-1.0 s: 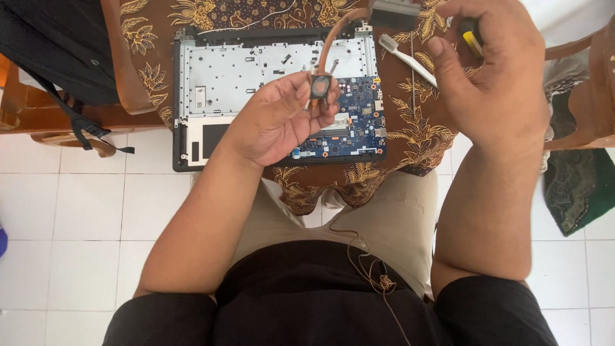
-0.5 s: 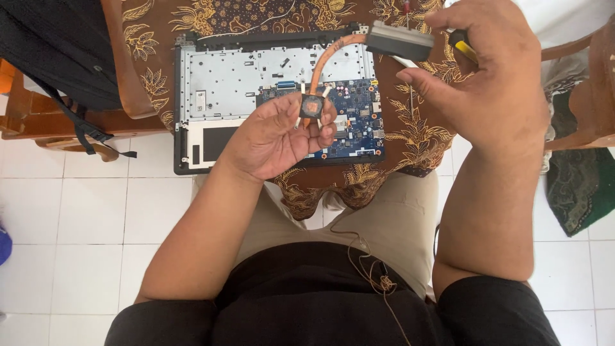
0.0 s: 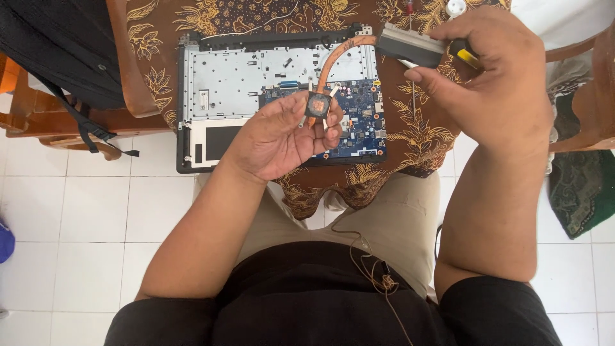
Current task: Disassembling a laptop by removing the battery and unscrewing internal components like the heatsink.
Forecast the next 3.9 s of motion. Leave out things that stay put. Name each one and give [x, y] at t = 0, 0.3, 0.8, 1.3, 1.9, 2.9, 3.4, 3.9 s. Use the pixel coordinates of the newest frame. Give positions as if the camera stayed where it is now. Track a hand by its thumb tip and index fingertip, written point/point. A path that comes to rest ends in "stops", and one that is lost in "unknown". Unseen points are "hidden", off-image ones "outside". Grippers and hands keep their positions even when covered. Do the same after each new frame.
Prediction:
copper-pipe heatsink: [357, 41] [361, 47] [356, 94] [352, 119] hidden hidden hidden hidden
black and yellow screwdriver: [465, 55] [477, 55] [447, 93] [431, 117] [508, 1] [433, 107] [403, 148] [403, 145]
left hand: [306, 105]/[327, 114] [298, 100]/[319, 112] [289, 121]/[312, 129] [279, 135]/[306, 137] [254, 134]/[275, 106] [283, 167]/[263, 106] stops
right hand: [410, 68]/[434, 35] [458, 49]/[442, 56] [441, 117]/[411, 105] [431, 138]/[402, 134] [484, 11]/[489, 14] outside [368, 166]/[391, 122] [369, 158]/[383, 116]

